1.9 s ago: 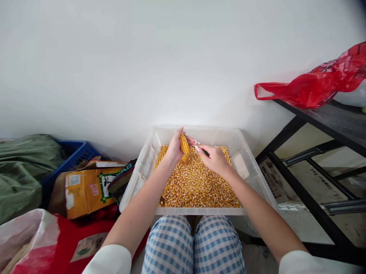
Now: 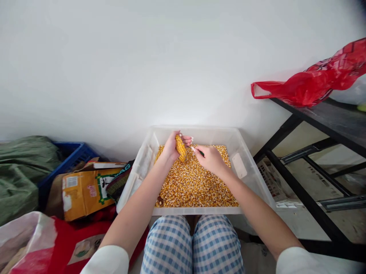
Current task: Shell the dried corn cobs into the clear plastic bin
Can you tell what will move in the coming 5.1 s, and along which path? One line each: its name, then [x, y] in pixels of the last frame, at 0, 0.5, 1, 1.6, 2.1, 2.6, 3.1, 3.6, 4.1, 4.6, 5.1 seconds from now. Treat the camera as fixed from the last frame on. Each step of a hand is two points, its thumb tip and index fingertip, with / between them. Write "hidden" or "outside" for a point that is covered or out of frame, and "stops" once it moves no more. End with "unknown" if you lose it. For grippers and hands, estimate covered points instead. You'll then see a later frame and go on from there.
left hand: [181, 132]/[181, 136] [184, 132]/[185, 139] [185, 134]/[186, 139] [182, 135]/[184, 138] [179, 132]/[180, 136] [183, 133]/[187, 137] [184, 134]/[186, 138] [180, 133]/[181, 136] [185, 133]/[186, 138] [187, 135]/[189, 140] [184, 135]/[185, 139]

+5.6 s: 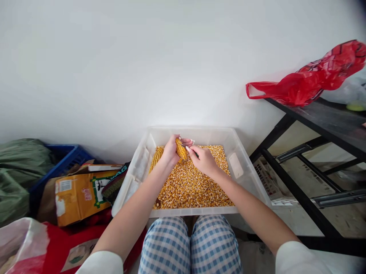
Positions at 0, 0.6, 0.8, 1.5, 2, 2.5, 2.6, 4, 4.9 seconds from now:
left hand: [180, 136]/[181, 139] [180, 137]/[181, 139] [180, 138]/[181, 140] [175, 134]/[173, 137] [176, 135]/[174, 138] [178, 136]/[177, 140] stops
right hand: [190, 151]/[188, 155] [189, 150]/[186, 155] [191, 148]/[189, 155] [190, 153]/[190, 158] [190, 154]/[190, 157] [190, 155]/[191, 161] [190, 156]/[191, 161] [189, 153]/[191, 159] [189, 155]/[188, 160]

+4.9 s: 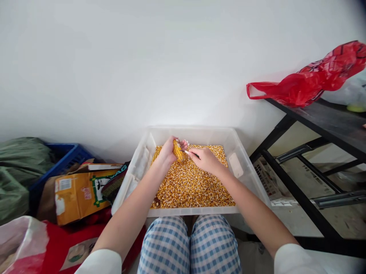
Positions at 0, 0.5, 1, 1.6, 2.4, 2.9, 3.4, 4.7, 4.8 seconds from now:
small green-handled screwdriver: [193, 154] [189, 154] [193, 154] [190, 153] [190, 153] [187, 153] [195, 142] [191, 147] [190, 148]
right hand: [189, 154]/[188, 159] [186, 152]/[185, 159] [188, 153]/[189, 159] [187, 152]/[186, 158] [188, 152]/[188, 157] [186, 152]/[186, 157] [189, 146]/[189, 153] [181, 152]/[187, 155] [180, 153]/[186, 156]

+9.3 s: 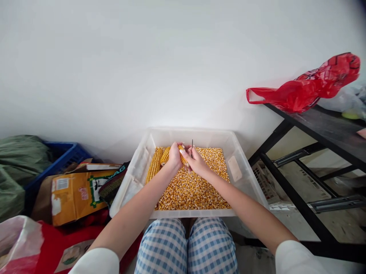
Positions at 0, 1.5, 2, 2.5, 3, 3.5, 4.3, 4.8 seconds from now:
dried yellow corn cob: [184, 155] [185, 155] [187, 158] [182, 152] [181, 154] [184, 153] [197, 144] [198, 146]
small green-handled screwdriver: [192, 148] [195, 144] [195, 145] [195, 144] [194, 149] [194, 173] stops
left hand: [182, 144]/[184, 145] [183, 144]/[185, 146] [186, 146]/[189, 142] [180, 141]/[182, 142] [181, 142]/[182, 144] [183, 141]/[189, 141] [202, 154]/[199, 151] [204, 156]/[200, 156]
right hand: [183, 153]/[188, 156] [189, 146]/[187, 151] [187, 151]/[191, 155] [188, 147]/[189, 153] [186, 151]/[191, 156] [188, 148]/[188, 157] [198, 140]/[198, 142] [200, 140]/[200, 146]

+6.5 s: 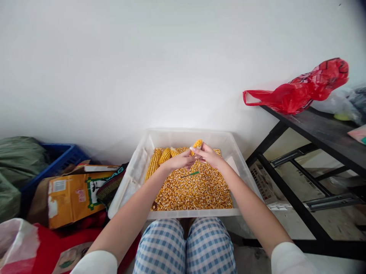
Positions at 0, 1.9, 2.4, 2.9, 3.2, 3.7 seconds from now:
left hand: [200, 159]/[197, 158] [190, 140]/[196, 146] [192, 141]/[196, 145] [192, 142]/[197, 147] [196, 144]/[196, 148] [198, 148]/[199, 152]
right hand: [193, 150]/[194, 150] [184, 159]/[191, 158] [184, 158]/[190, 158] [187, 160]/[194, 161] [185, 158]/[188, 157] [183, 168]/[191, 166]

